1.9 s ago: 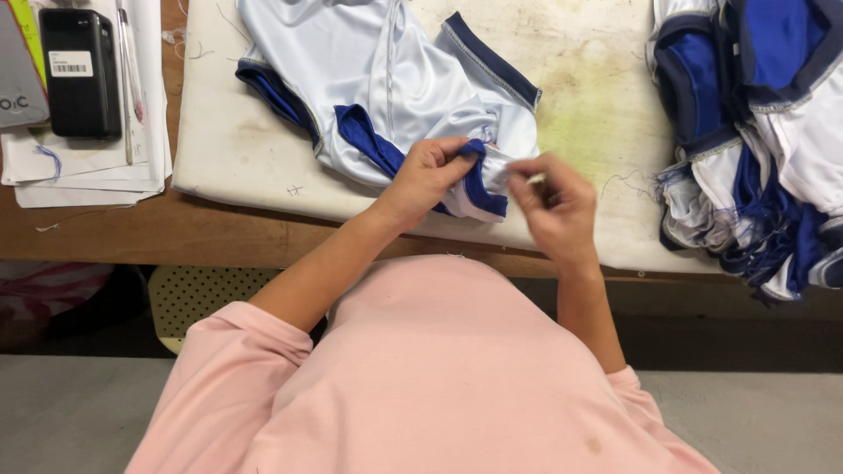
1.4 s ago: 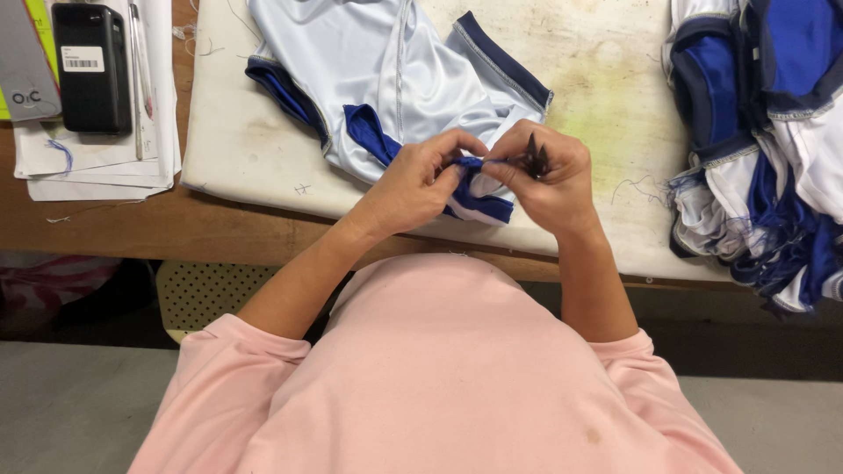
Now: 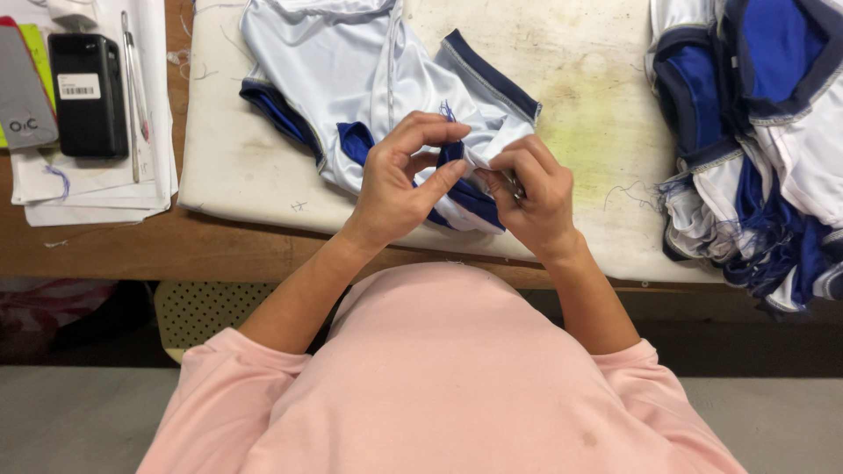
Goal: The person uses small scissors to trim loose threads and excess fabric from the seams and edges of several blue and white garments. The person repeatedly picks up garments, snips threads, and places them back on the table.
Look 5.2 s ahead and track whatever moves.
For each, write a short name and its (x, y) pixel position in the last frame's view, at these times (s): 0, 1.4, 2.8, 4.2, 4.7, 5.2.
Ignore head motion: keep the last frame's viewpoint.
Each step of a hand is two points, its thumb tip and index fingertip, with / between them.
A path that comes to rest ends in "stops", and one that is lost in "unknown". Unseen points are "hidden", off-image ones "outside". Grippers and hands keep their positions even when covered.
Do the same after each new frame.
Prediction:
blue and white jersey: (389, 105) (395, 98) (384, 101) (431, 119) (427, 124) (431, 118)
small thread snips: (514, 184) (486, 170) (515, 176) (551, 173) (507, 169) (615, 168)
left hand: (459, 165)/(470, 130) (470, 177)/(485, 146) (467, 178)/(482, 135) (412, 141)/(389, 129) (217, 148)/(207, 142) (352, 125)/(357, 120)
right hand: (484, 165)/(494, 165) (483, 172)/(481, 180) (479, 192)/(485, 169) (528, 163)/(539, 142) (481, 169)/(482, 158) (589, 167)/(604, 165)

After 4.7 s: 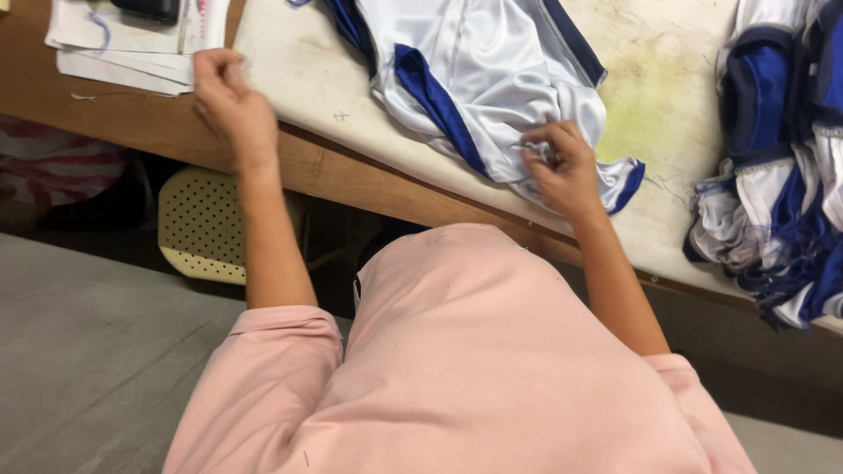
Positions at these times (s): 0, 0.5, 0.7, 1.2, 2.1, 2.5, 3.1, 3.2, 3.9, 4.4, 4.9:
blue and white jersey: (481, 90) (484, 84) (491, 89) (486, 81) (448, 61) (444, 60) (445, 58) (446, 58) (444, 55) (440, 56) (448, 54)
small thread snips: (553, 158) (655, 180) (663, 179) (637, 178) (579, 163) (536, 165) (546, 162) (544, 162) (540, 163) (567, 179) (562, 151)
left hand: (244, 60)/(234, 50) (399, 70)/(409, 66) (395, 80)/(406, 85) (336, 4)/outside (485, 147)/(502, 133) (483, 147)/(502, 132) (482, 150)/(501, 132) (484, 150)/(500, 133) (473, 149)/(503, 124) (483, 155)/(506, 138) (463, 165)/(492, 151)
right hand: (526, 151)/(529, 140) (629, 175)/(644, 175) (636, 177)/(648, 181) (608, 183)/(609, 186) (556, 151)/(555, 129) (516, 151)/(529, 154) (524, 147)/(537, 150) (519, 150)/(532, 153) (524, 156)/(535, 165) (504, 179)/(533, 149) (507, 155)/(508, 136)

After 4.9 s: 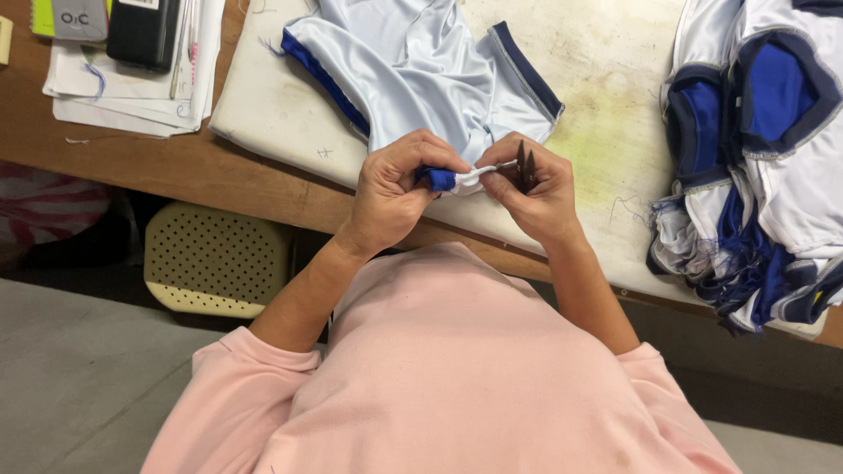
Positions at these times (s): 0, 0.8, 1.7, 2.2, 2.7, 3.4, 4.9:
blue and white jersey: (421, 86) (420, 97) (415, 79) (412, 94) (454, 121) (575, 183) (513, 175)
small thread snips: (526, 169) (483, 202) (640, 156) stops
left hand: (439, 184)/(463, 170) (429, 187)/(452, 178) (503, 188)/(497, 181) (457, 137)/(472, 154) (449, 105)/(467, 83) (646, 336)/(669, 317) (504, 286)/(519, 274)
right hand: (479, 175)/(479, 157) (461, 205)/(470, 196) (481, 208)/(473, 190) (549, 171)/(505, 160) (679, 161)/(668, 146) (500, 117)/(496, 110) (417, 73)/(400, 65)

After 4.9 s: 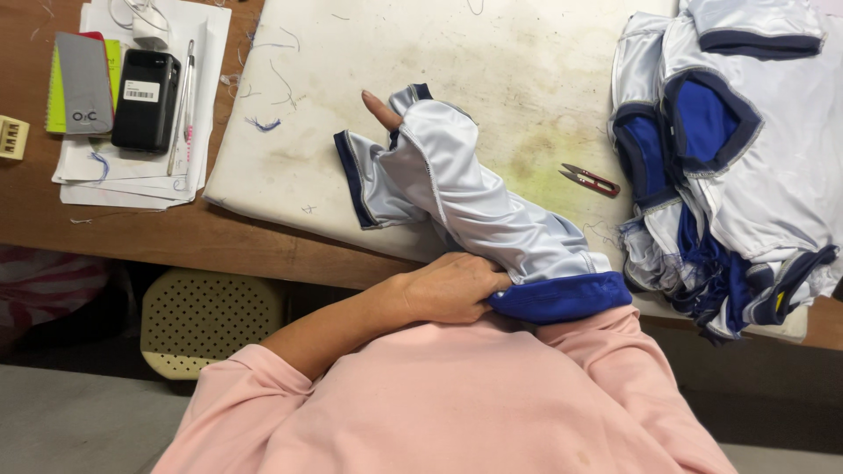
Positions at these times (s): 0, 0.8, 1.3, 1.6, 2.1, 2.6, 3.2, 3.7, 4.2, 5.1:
blue and white jersey: (481, 204) (399, 152) (391, 148) (373, 129) (372, 120) (377, 126) (351, 143) (427, 171) (434, 171) (446, 176)
small thread snips: (591, 180) (591, 180) (591, 180) (591, 180) (591, 180) (591, 180) (591, 180) (585, 167) (578, 155) (567, 157)
right hand: (386, 127)/(372, 121) (722, 159)/(683, 146) (603, 197)/(615, 167) (588, 194)/(588, 150) (516, 192)/(505, 186) (544, 196)/(538, 189) (417, 177)/(420, 142) (528, 124)/(537, 105) (567, 164)/(577, 159) (546, 143)/(554, 147)

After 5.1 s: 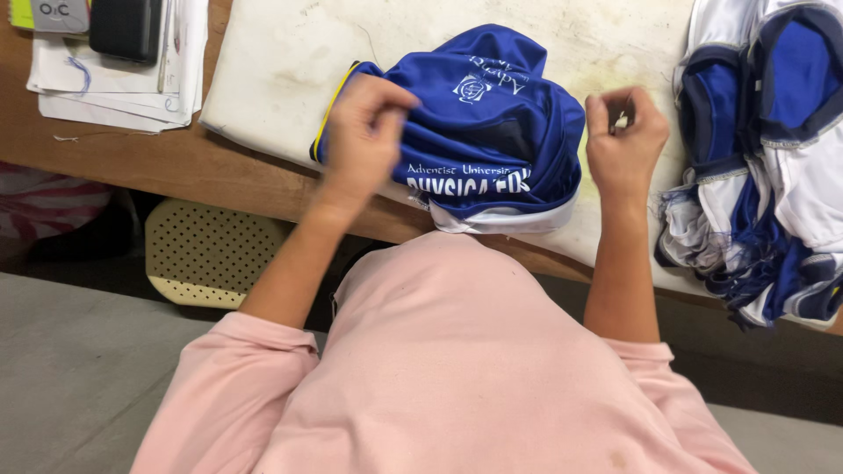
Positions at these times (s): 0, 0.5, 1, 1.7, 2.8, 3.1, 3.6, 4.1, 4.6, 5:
blue and white jersey: (468, 132) (469, 129) (496, 87) (470, 138) (471, 95) (472, 95) (472, 90) (482, 87) (479, 94) (487, 91)
small thread snips: (619, 124) (620, 188) (785, 74) hidden (600, 133) (570, 145) (480, 153) (469, 141) (472, 126) (475, 112)
left hand: (402, 110)/(411, 105) (515, 113)/(515, 74) (392, 86)/(413, 26) (436, 90)/(477, 83) (302, 76)/(291, 71) (364, 170)/(351, 142) (343, 120)/(329, 101) (361, 127)/(361, 88) (346, 120)/(348, 90) (364, 85)/(365, 67)
right hand: (591, 100)/(600, 106) (573, 177)/(575, 175) (775, 42)/(765, 27) (547, 144)/(529, 131) (578, 113)/(599, 104) (555, 140)/(573, 135) (466, 148)/(469, 146) (439, 142)/(447, 120) (417, 127)/(423, 123) (441, 112)/(446, 114)

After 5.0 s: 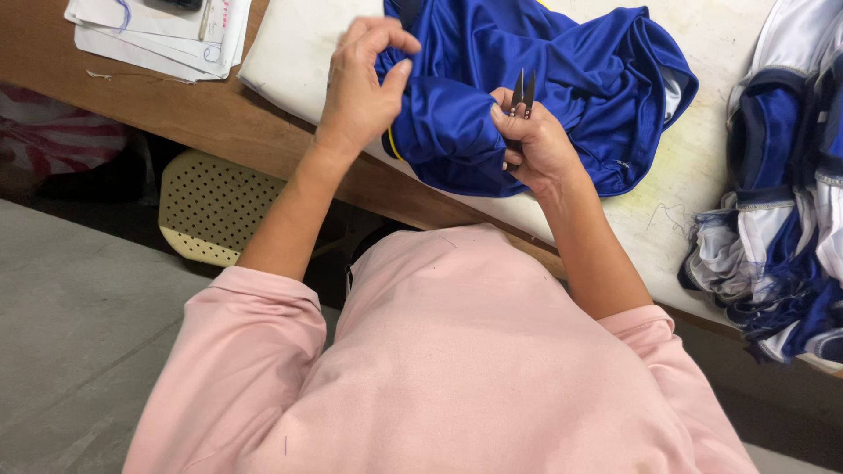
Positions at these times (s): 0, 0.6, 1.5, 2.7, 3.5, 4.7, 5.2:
blue and white jersey: (533, 92) (510, 89) (535, 98) (497, 108) (500, 113) stops
small thread snips: (519, 112) (692, 146) (736, 98) (635, 134) (572, 146) (520, 175) (529, 174)
left hand: (415, 69)/(419, 50) (399, 12)/outside (668, 70)/(673, 49) (529, 135)/(537, 129) (502, 178)/(498, 153) (499, 157)/(494, 157) (496, 148)/(493, 149)
right hand: (486, 107)/(490, 110) (684, 115)/(684, 127) (694, 104)/(704, 104) (620, 134)/(638, 132) (572, 146)/(552, 132) (512, 177)/(525, 175) (520, 173)/(528, 171)

